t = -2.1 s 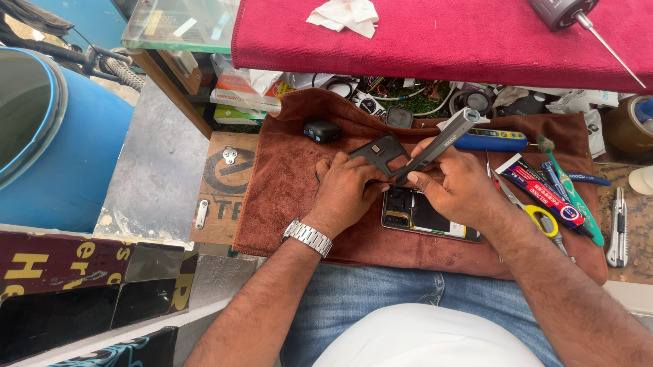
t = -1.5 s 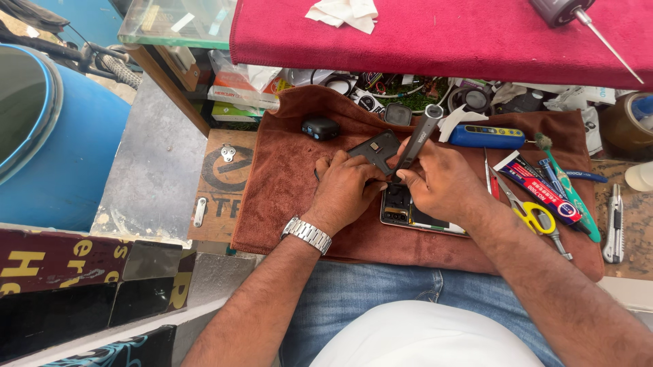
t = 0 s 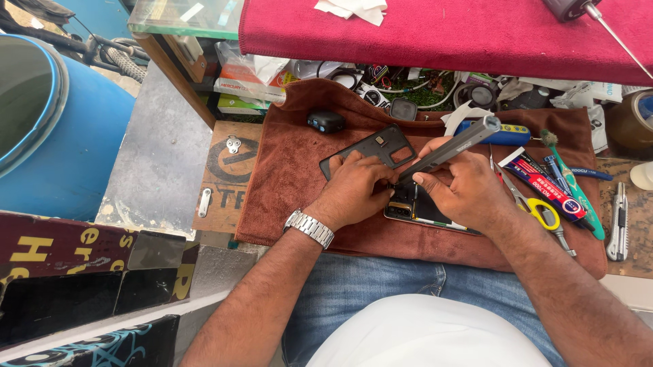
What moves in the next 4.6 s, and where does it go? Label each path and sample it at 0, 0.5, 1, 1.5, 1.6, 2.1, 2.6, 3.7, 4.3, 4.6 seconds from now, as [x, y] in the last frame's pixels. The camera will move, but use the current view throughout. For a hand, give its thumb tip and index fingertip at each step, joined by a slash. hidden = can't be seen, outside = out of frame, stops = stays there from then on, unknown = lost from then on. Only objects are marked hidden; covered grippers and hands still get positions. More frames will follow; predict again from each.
gray electric screwdriver: [447, 150] [438, 154] [425, 144] [421, 146] [420, 146] [417, 144] [418, 142] [471, 147] [477, 168] [460, 178]
left hand: [390, 196]/[392, 185] [380, 194]/[388, 183] [364, 166]/[364, 157] [373, 173]/[373, 166] [375, 171]/[375, 165] [374, 159]/[367, 154] [378, 172]/[380, 166] [391, 184]/[388, 172] [399, 205]/[397, 199] [396, 224]/[396, 203]
right hand: [417, 177]/[422, 157] [412, 180]/[412, 164] [404, 176]/[406, 156] [402, 177]/[399, 158] [400, 178]/[398, 157] [397, 177]/[397, 154] [397, 176]/[399, 156] [431, 169]/[437, 150] [433, 192]/[442, 172] [421, 199]/[430, 182]

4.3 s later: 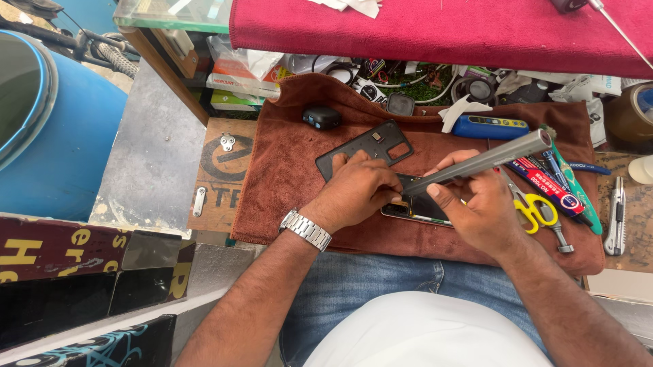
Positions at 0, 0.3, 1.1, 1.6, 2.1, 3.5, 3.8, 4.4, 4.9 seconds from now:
gray electric screwdriver: [475, 164] [459, 175] [417, 175] [427, 174] [428, 170] [473, 165] [471, 166] [459, 174] [436, 173]
left hand: [397, 203]/[396, 196] [394, 222]/[394, 201] [362, 162]/[360, 152] [352, 156]/[353, 151] [358, 164]/[356, 160] [389, 200]/[385, 190] [388, 201]/[385, 192] [388, 222]/[385, 200] [382, 230]/[391, 185]
right hand: [432, 189]/[440, 169] [420, 197]/[429, 180] [402, 200]/[403, 179] [405, 198]/[411, 182] [406, 196]/[411, 179] [433, 185]/[444, 165] [430, 186]/[440, 167] [418, 196]/[426, 179] [405, 199]/[409, 180]

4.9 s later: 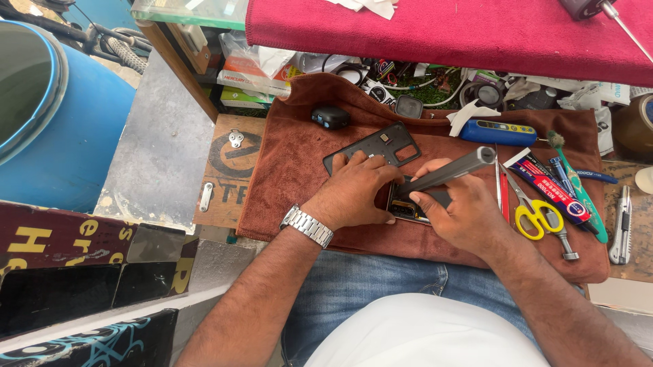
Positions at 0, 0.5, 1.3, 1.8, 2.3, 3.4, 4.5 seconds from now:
gray electric screwdriver: [445, 173] [422, 169] [433, 167] [431, 165] [425, 167] [496, 161] [490, 171]
left hand: [389, 229]/[399, 185] [384, 214]/[395, 169] [379, 177]/[379, 174] [379, 169]/[377, 167] [374, 170]/[373, 168] [405, 188]/[397, 182] [404, 191]/[399, 184]
right hand: [413, 198]/[417, 180] [402, 194]/[408, 175] [407, 193]/[415, 177] [404, 190]/[411, 179] [402, 193]/[407, 179] [456, 169]/[466, 158] [447, 185]/[457, 165]

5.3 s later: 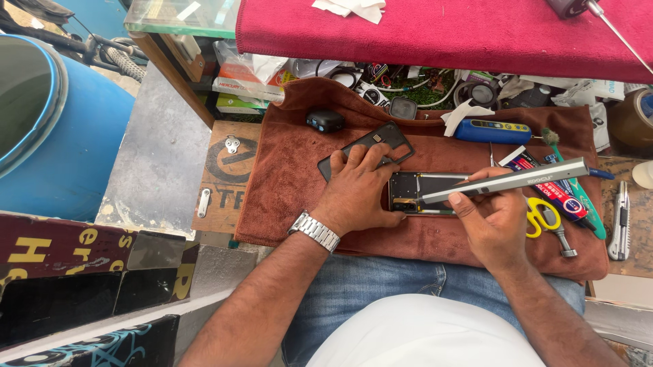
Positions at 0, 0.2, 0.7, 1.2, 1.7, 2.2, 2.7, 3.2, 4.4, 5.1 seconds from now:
gray electric screwdriver: [504, 182] [490, 188] [475, 194] [473, 193] [427, 198] [429, 192] [432, 188] [426, 188] [493, 186] [486, 198]
left hand: [395, 225]/[395, 172] [392, 227]/[400, 168] [385, 222]/[390, 173] [383, 223]/[389, 179] [370, 179]/[375, 157] [355, 160]/[353, 152] [357, 174]/[357, 170] [360, 159]/[355, 148] [396, 205]/[396, 196] [397, 212]/[400, 204]
right hand: [454, 196]/[468, 182] [446, 203]/[461, 186] [434, 209]/[446, 191] [433, 209]/[443, 193] [408, 218]/[414, 203] [405, 211]/[411, 197] [405, 210]/[413, 190] [401, 209]/[410, 189] [444, 197]/[461, 181] [439, 209]/[451, 192]

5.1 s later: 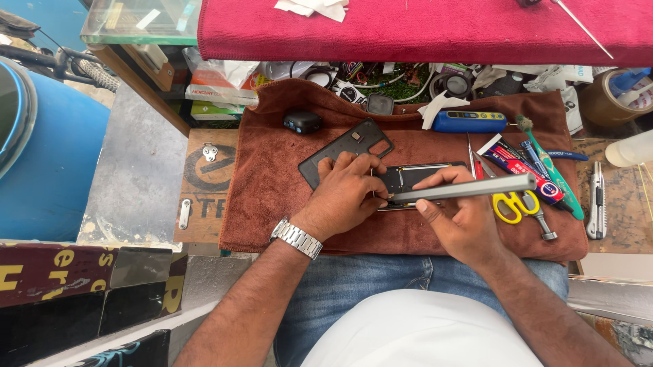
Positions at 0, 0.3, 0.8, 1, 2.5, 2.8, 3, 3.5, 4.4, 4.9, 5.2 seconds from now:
gray electric screwdriver: [463, 190] [460, 193] [449, 196] [439, 197] [419, 187] [416, 188] [419, 185] [419, 189] [505, 159] [489, 165] [483, 167]
opened smartphone with exposed internals: [420, 186] [419, 186] [420, 185] [417, 187] [417, 187] [417, 187] [417, 187] [417, 187] [417, 197] [387, 212] [386, 211]
left hand: [379, 209]/[381, 201] [380, 222]/[388, 209] [378, 221]/[385, 209] [367, 208]/[374, 196] [344, 173]/[346, 172] [343, 175]/[343, 175] [342, 173]/[344, 170] [356, 164]/[348, 159] [389, 188]/[382, 183] [394, 190]/[392, 185] [396, 194]/[391, 190]
right hand: [419, 204]/[429, 185] [420, 207]/[428, 195] [410, 211]/[418, 197] [404, 213]/[411, 199] [393, 207]/[402, 189] [391, 207]/[400, 192] [392, 206]/[401, 188] [394, 207]/[403, 188] [469, 166]/[476, 157] [451, 174]/[457, 166] [446, 180]/[454, 169]

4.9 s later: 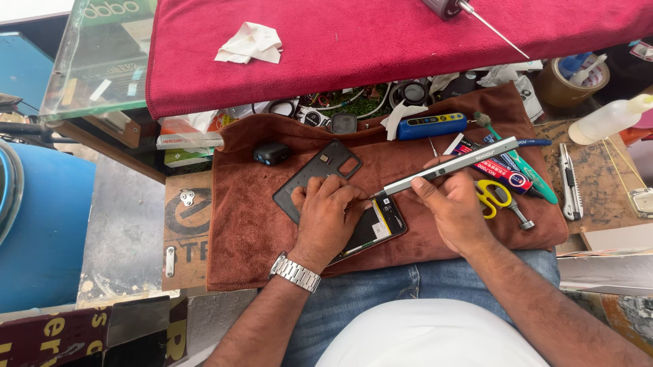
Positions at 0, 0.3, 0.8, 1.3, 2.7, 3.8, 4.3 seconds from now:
gray electric screwdriver: [451, 166] [446, 169] [431, 167] [427, 160] [409, 169] [397, 160] [395, 161]
left hand: [367, 205]/[364, 200] [369, 208]/[364, 205] [375, 207]/[372, 200] [376, 210]/[375, 195] [373, 217]/[370, 196] [318, 205]/[314, 196] [320, 204]/[316, 202]
right hand: [418, 181]/[423, 171] [415, 187]/[421, 174] [397, 194]/[406, 174] [398, 187]/[407, 167] [389, 196]/[391, 178] [379, 191]/[384, 171] [377, 192]/[383, 175]

